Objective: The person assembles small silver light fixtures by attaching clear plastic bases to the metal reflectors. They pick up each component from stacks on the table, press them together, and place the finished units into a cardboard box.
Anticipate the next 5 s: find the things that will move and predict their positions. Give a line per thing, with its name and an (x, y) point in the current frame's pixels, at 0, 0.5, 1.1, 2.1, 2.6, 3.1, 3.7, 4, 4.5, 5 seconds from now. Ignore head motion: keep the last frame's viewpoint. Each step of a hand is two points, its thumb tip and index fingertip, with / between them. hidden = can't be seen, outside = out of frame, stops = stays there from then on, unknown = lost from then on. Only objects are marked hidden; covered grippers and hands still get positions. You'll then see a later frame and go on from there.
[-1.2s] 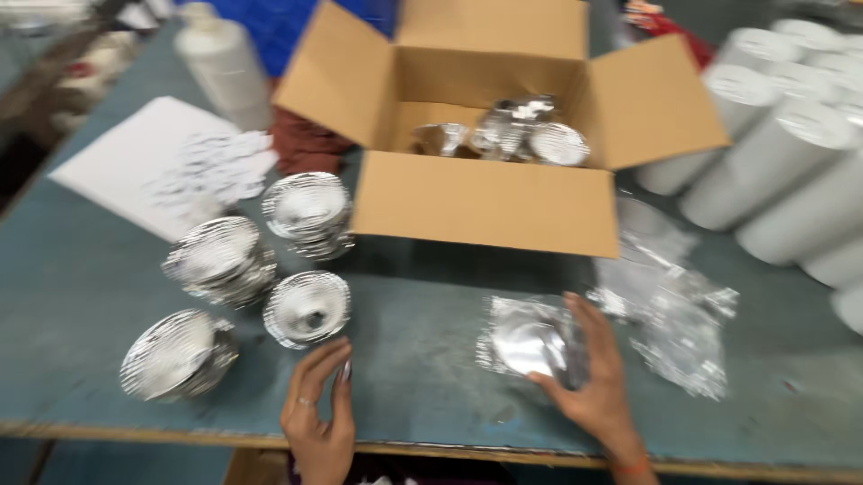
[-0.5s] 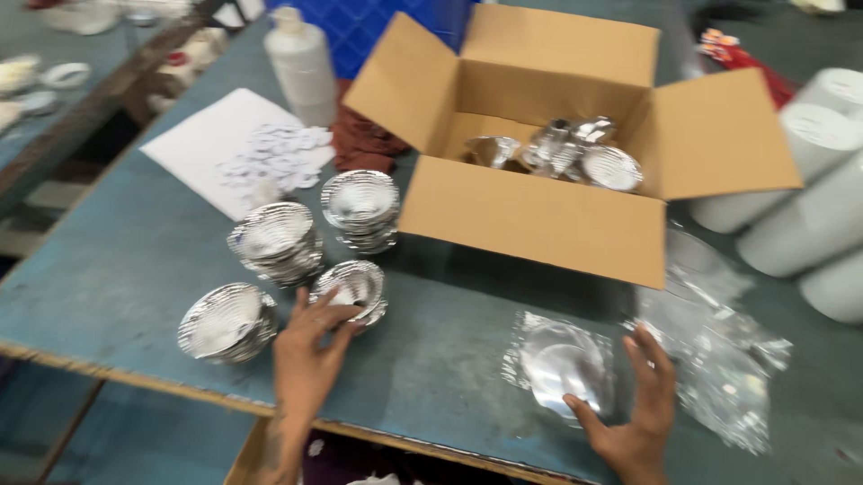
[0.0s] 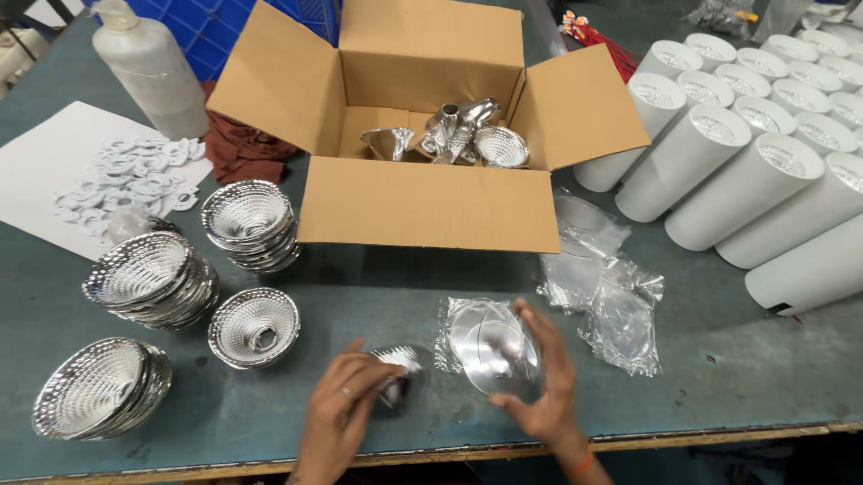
silver faceted reflector cup: (394, 372) (402, 370) (389, 371) (399, 385) (392, 379) (392, 391) (394, 388) (397, 386) (396, 384) (381, 394)
clear plastic disc: (503, 357) (450, 395) (399, 373) (415, 392) (417, 387) (402, 391) (410, 387) (413, 384) (407, 383) (389, 392)
left hand: (382, 383)/(391, 368) (417, 402)/(398, 336) (380, 398)/(382, 337) (394, 401)/(396, 343) (385, 392)/(387, 340) (384, 416)/(383, 347) (394, 439)/(389, 349) (395, 436)/(390, 351) (395, 434)/(387, 348) (390, 409)/(386, 343)
right hand: (486, 398)/(527, 309) (476, 392)/(434, 371) (399, 425)/(399, 372) (397, 455)/(414, 345) (398, 439)/(422, 374) (390, 456)/(402, 376) (393, 452)/(417, 335) (390, 450)/(414, 333) (387, 448)/(408, 332) (389, 424)/(374, 359)

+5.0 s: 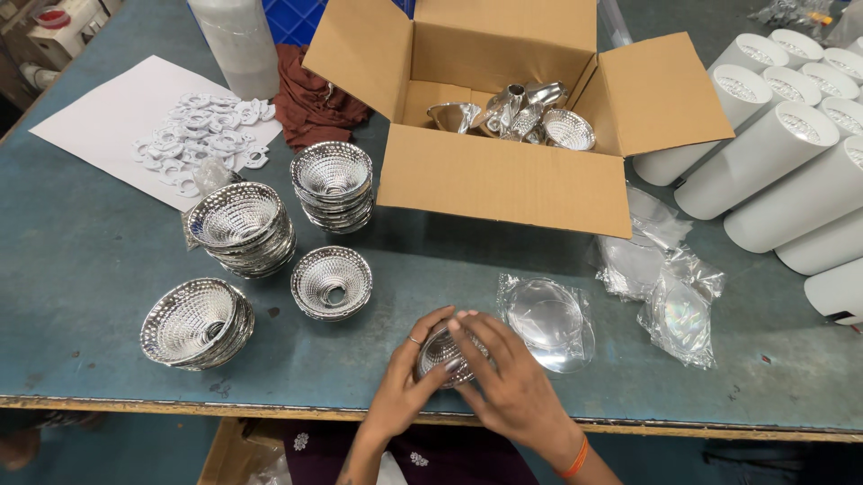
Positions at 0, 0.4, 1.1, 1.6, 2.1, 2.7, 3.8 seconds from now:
silver faceted reflector cup: (449, 356) (451, 355) (451, 359) (451, 347) (443, 357) (451, 368) (471, 362)
clear plastic disc: (454, 356) (455, 358) (453, 359) (453, 349) (444, 355) (452, 369) (472, 363)
left hand: (455, 371)/(451, 309) (450, 376)/(449, 318) (453, 375)/(451, 321) (445, 358)/(437, 309) (450, 364)/(438, 311) (461, 363)/(452, 317) (479, 361)/(470, 314)
right hand: (453, 385)/(451, 321) (455, 363)/(451, 334) (451, 336)/(453, 331) (458, 347)/(460, 313) (456, 349)/(447, 330) (454, 351)/(447, 337) (482, 345)/(478, 336)

